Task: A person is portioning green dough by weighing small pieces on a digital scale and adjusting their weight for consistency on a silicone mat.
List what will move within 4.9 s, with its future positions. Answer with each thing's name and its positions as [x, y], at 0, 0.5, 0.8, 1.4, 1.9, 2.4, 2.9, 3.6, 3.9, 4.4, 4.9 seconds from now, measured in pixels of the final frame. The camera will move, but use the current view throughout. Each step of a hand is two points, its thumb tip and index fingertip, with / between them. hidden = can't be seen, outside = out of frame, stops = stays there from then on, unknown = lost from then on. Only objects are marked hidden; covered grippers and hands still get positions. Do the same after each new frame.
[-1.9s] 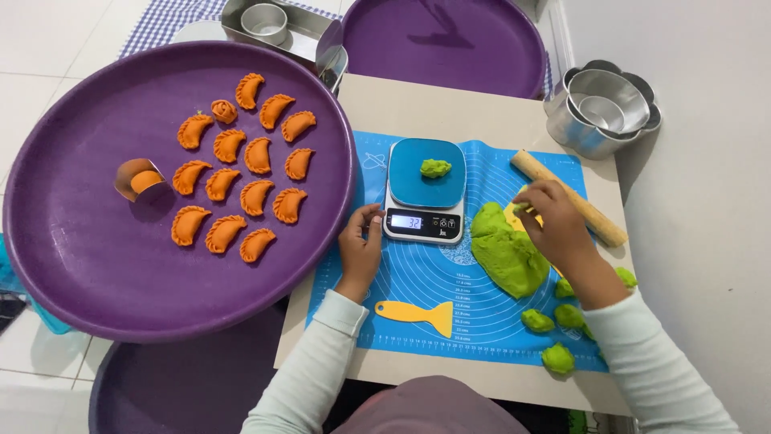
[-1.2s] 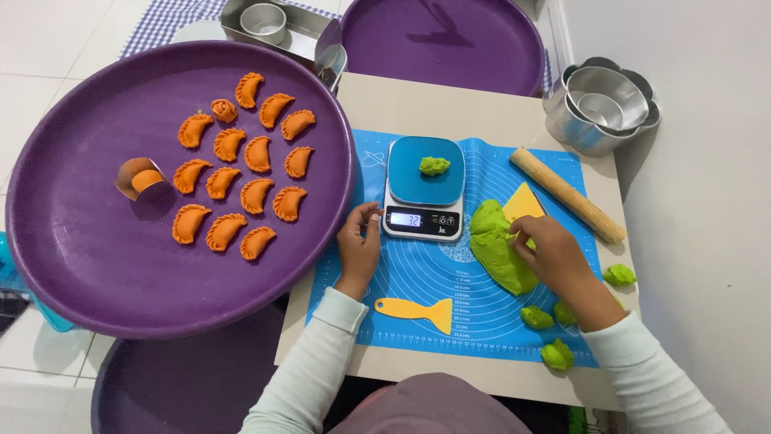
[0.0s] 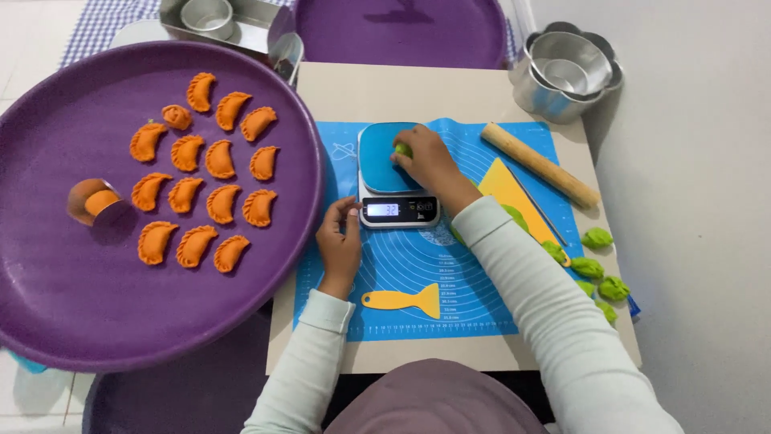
small green dough piece: [402, 149] [460, 245] [496, 304] stops
small green dough piece: hidden hidden hidden hidden hidden hidden hidden [513, 229] [508, 233] [504, 233] [533, 287]
left hand: [351, 212]/[356, 200] [352, 213]/[358, 202] [351, 215]/[356, 205] [486, 251]/[505, 200] [520, 263]/[525, 184] [518, 264]/[503, 183] [506, 253]/[507, 212] [503, 246]/[508, 212] [505, 243]/[506, 212] stops
right hand: [394, 156]/[394, 144] [481, 303]/[477, 296] [487, 292]/[488, 290] [483, 214]/[495, 213] [492, 217]/[503, 228] [484, 229]/[497, 217] [488, 216]/[495, 232] [504, 218]/[509, 230] [500, 230]/[509, 221] [505, 238]/[504, 228] [530, 268]/[533, 258]

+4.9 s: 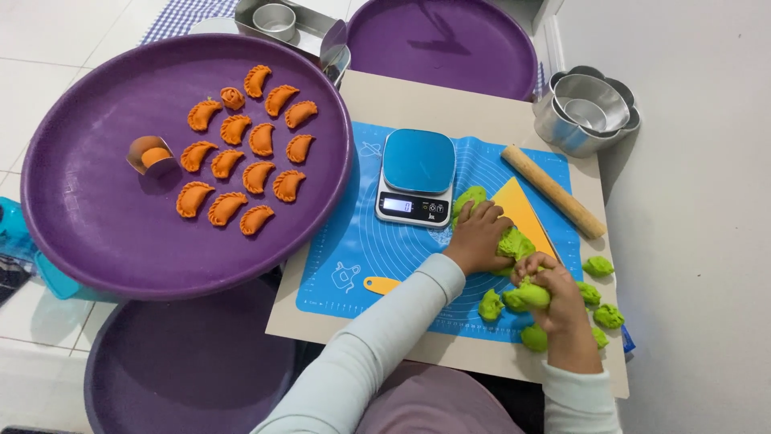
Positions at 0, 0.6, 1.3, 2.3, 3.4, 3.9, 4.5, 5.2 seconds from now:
small green dough piece: [528, 295] [456, 187] [417, 156] [418, 162] [442, 212] [435, 151] [420, 150] [420, 150]
left hand: [514, 258]/[510, 226] [394, 191]/[400, 183] [372, 196]/[375, 187] [373, 197]/[376, 188] [450, 212]/[441, 229] [429, 159]/[434, 140] [391, 189]/[371, 155] [372, 207]/[366, 186]
right hand: [528, 279]/[532, 270] [447, 201]/[467, 161] [465, 152]/[465, 144] [433, 171]/[426, 147] [457, 199]/[451, 202] [508, 223]/[502, 221] [509, 241]/[508, 240] [507, 246]/[503, 244]

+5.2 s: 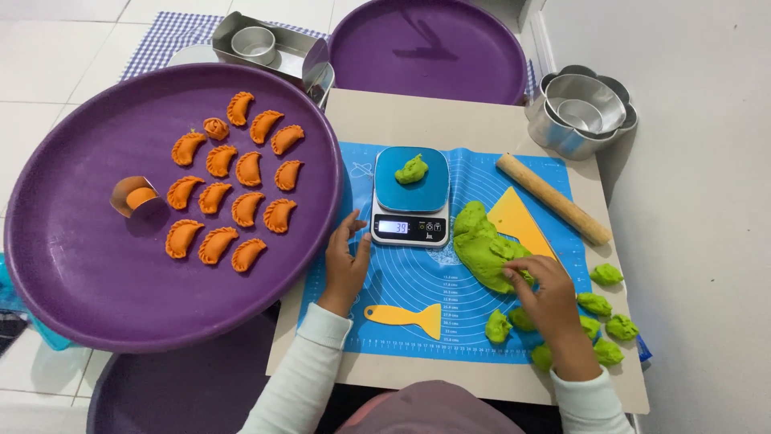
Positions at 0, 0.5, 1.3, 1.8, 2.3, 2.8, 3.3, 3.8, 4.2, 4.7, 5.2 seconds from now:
small green dough piece: [412, 170] [412, 170] [434, 239] [431, 172] [406, 179] [406, 179] [406, 179] [405, 188] [434, 270] [431, 230] [415, 182]
left hand: [366, 236]/[358, 213] [368, 235]/[362, 213] [450, 242]/[445, 242] [433, 180]/[431, 162] [393, 219]/[388, 199] [366, 230]/[367, 214] [368, 230]/[368, 215] [373, 234]/[374, 219] [449, 281]/[442, 261] [441, 236]/[438, 221] [422, 197]/[412, 170]
right hand: [509, 267]/[504, 264] [434, 177]/[422, 156] [444, 231]/[438, 234] [511, 254]/[513, 249] [533, 269]/[520, 237] [521, 275]/[521, 257] [458, 233]/[452, 216] [423, 173]/[421, 177] [444, 276]/[449, 271] [640, 294]/[607, 296] [561, 297]/[563, 299]

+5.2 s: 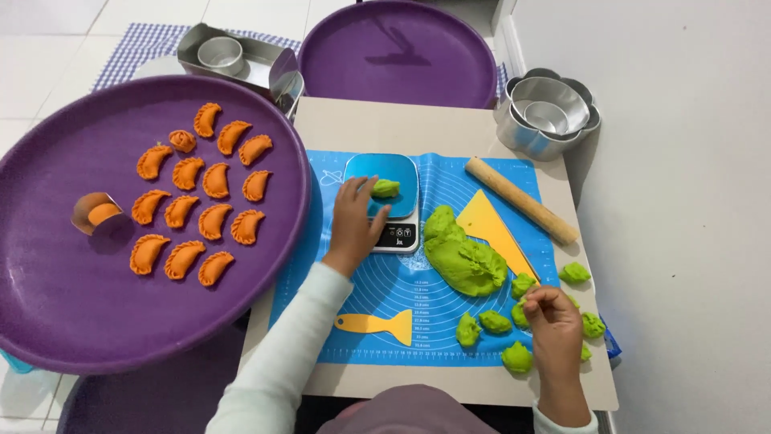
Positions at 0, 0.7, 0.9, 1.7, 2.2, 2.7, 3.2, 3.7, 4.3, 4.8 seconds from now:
small green dough piece: [384, 188] [384, 188] [384, 188] [384, 188] [360, 242] [393, 292] [401, 193] [429, 228] [383, 196] [383, 196]
left hand: [389, 204]/[377, 177] [333, 248]/[320, 227] [331, 248]/[319, 228] [332, 247]/[326, 231] [364, 263]/[341, 229] [399, 293]/[397, 296] [406, 206]/[402, 183] [434, 233]/[434, 221] [352, 235]/[342, 205] [329, 248]/[323, 225]
right hand: [527, 299]/[529, 301] [493, 296]/[491, 297] [494, 264]/[488, 265] [398, 210]/[395, 190] [373, 230]/[378, 242] [405, 278]/[409, 273] [503, 258]/[508, 255] [484, 237]/[481, 231] [486, 275]/[460, 244] [474, 302]/[468, 275]

